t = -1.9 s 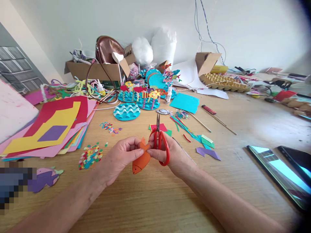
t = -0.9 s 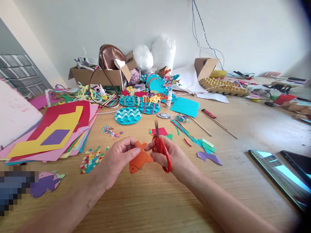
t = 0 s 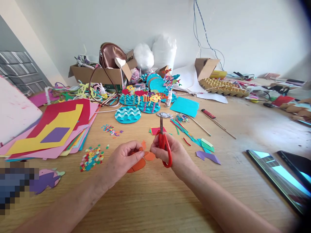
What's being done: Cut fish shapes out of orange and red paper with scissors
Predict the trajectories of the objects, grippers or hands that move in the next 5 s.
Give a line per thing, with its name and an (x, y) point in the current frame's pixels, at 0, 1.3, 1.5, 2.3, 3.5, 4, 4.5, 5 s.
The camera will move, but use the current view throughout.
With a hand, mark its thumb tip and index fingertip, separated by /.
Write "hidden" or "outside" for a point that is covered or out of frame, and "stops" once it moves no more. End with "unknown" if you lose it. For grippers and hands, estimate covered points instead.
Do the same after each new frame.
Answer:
red-handled scissors: (162, 140) (167, 184) (168, 184) (172, 181) (171, 180) (171, 182) (173, 183) (174, 185)
orange paper fish: (138, 164) (128, 171) (132, 173) (135, 174) (134, 173) (133, 174) (131, 175) (130, 177)
left hand: (147, 151)/(142, 158) (144, 158)/(138, 162) (147, 158)/(139, 164) (151, 161)/(147, 164) (150, 160)/(148, 162) (150, 161)/(148, 164) (150, 165)/(147, 166) (149, 168)/(145, 169)
right hand: (151, 150)/(155, 145) (158, 183)/(173, 197) (160, 184)/(172, 199) (162, 180)/(176, 197) (161, 180)/(176, 194) (161, 181)/(177, 196) (162, 183)/(179, 196) (162, 186)/(180, 198)

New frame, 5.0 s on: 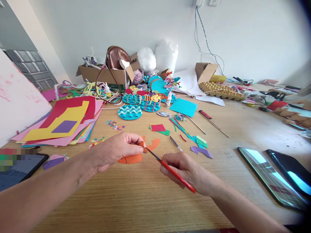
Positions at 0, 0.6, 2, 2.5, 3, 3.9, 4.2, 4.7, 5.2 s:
red-handled scissors: (168, 168) (167, 170) (158, 164) (159, 165) (162, 165) (151, 136) (156, 133) (150, 146) (154, 142)
orange paper fish: (132, 157) (129, 160) (124, 152) (133, 162) (134, 156) (137, 144) (141, 143) (133, 159) (54, 161)
left hand: (148, 151)/(144, 153) (146, 154)/(142, 155) (135, 143)/(131, 143) (141, 165)/(140, 173) (138, 168)/(142, 177) (143, 132)/(139, 134) (139, 137)/(136, 131) (128, 154)/(131, 158) (48, 157)/(53, 157)
right hand: (158, 168)/(172, 177) (157, 170)/(173, 178) (159, 162)/(162, 164) (161, 163)/(162, 165) (166, 162)/(169, 165) (141, 148)/(147, 142) (146, 142)/(151, 139) (142, 154)/(146, 151) (143, 148)/(148, 147)

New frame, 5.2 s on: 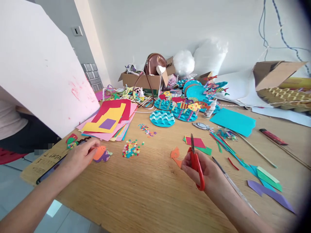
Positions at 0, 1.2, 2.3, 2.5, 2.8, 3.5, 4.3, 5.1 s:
red-handled scissors: (195, 161) (214, 154) (181, 141) (176, 144) (176, 144) (202, 146) (207, 152) (206, 156)
large curved orange paper scrap: (177, 159) (177, 159) (183, 162) (183, 162) (183, 164) (194, 161) (180, 170) (178, 167)
left hand: (97, 148)/(99, 149) (177, 153)/(184, 156) (171, 155)/(175, 154) (171, 156)/(178, 152) (170, 153)/(175, 154) (178, 149)/(179, 148) (184, 154)/(182, 150) (180, 152)/(180, 151)
right hand: (181, 165)/(186, 165) (199, 159)/(204, 159) (186, 150)/(183, 144) (182, 151)/(177, 145) (181, 151)/(177, 146) (200, 155)/(200, 151) (205, 163)/(203, 157) (206, 163)/(205, 160)

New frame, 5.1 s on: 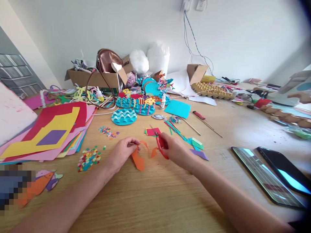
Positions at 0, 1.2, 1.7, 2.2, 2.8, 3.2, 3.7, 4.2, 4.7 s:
red-handled scissors: (160, 142) (154, 139) (151, 143) (146, 164) (147, 162) (153, 150) (153, 148) (154, 146) (155, 146)
large curved orange paper scrap: (139, 159) (147, 161) (147, 163) (147, 149) (147, 149) (146, 160) (146, 163) stops
small orange paper scrap: hidden (138, 137) (130, 142) (120, 139) (124, 141) (130, 145) (137, 148) (139, 149) (142, 160)
left hand: (139, 145)/(140, 144) (142, 142)/(141, 143) (137, 146)/(135, 152) (127, 140)/(128, 142) (132, 142)/(131, 147) (136, 148)/(135, 152) (142, 153)/(141, 158) (140, 152)/(141, 160) (145, 157)/(145, 164)
right hand: (160, 147)/(160, 146) (144, 147)/(149, 143) (141, 151)/(148, 148) (140, 161)/(149, 168) (141, 158)/(150, 166) (143, 154)/(149, 155) (142, 157)/(149, 151) (143, 153)/(148, 150) (144, 152)/(150, 148)

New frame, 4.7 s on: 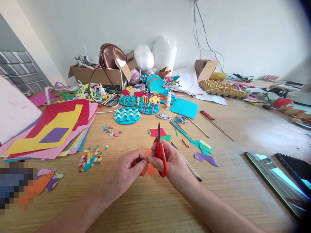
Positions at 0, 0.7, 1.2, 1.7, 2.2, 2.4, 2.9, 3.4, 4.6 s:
red-handled scissors: (160, 150) (159, 151) (156, 157) (152, 165) (151, 166) (151, 166) (150, 168) (152, 165) (156, 155)
large curved orange paper scrap: (151, 169) (151, 169) (149, 167) (151, 152) (151, 152) (151, 152) (151, 152) (151, 152) (150, 171)
small orange paper scrap: (145, 165) (143, 163) (140, 159) (136, 159) (137, 161) (136, 161) (137, 162) (136, 161) (139, 169)
left hand: (148, 161)/(148, 169) (147, 157)/(146, 165) (140, 151)/(141, 158) (136, 148)/(139, 154) (138, 151)/(140, 158) (139, 152)/(140, 159) (139, 151)/(141, 159) (137, 150)/(141, 157) (145, 162)/(141, 170)
right hand: (147, 157)/(154, 151) (145, 158)/(153, 154) (147, 156)/(153, 162) (143, 165)/(153, 175) (141, 165)/(151, 176) (141, 166)/(151, 176) (140, 163)/(150, 177) (141, 161)/(148, 175) (143, 165)/(149, 160)

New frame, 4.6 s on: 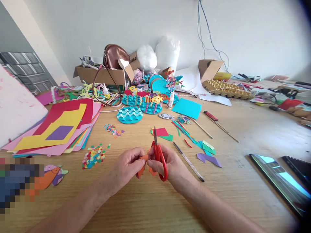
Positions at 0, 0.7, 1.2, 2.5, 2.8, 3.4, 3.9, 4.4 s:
red-handled scissors: (158, 154) (157, 161) (152, 171) (151, 175) (150, 176) (149, 178) stops
large curved orange paper scrap: (152, 170) (151, 167) (152, 154) stops
small orange paper scrap: (141, 167) (136, 159) (126, 160) (126, 165) (125, 164) (124, 171) stops
left hand: (147, 160)/(143, 168) (142, 153)/(140, 158) (133, 151)/(131, 156) (133, 156)/(131, 161) (130, 154)/(132, 157) (136, 158)/(133, 162) (119, 133)/(118, 135) (117, 132)/(121, 135)
right hand: (145, 164)/(151, 159) (145, 158)/(154, 168) (143, 172)/(154, 182) (142, 172)/(155, 182) (142, 172)/(155, 182) (145, 174)/(154, 185) (147, 178)/(155, 186) (147, 179)/(155, 186)

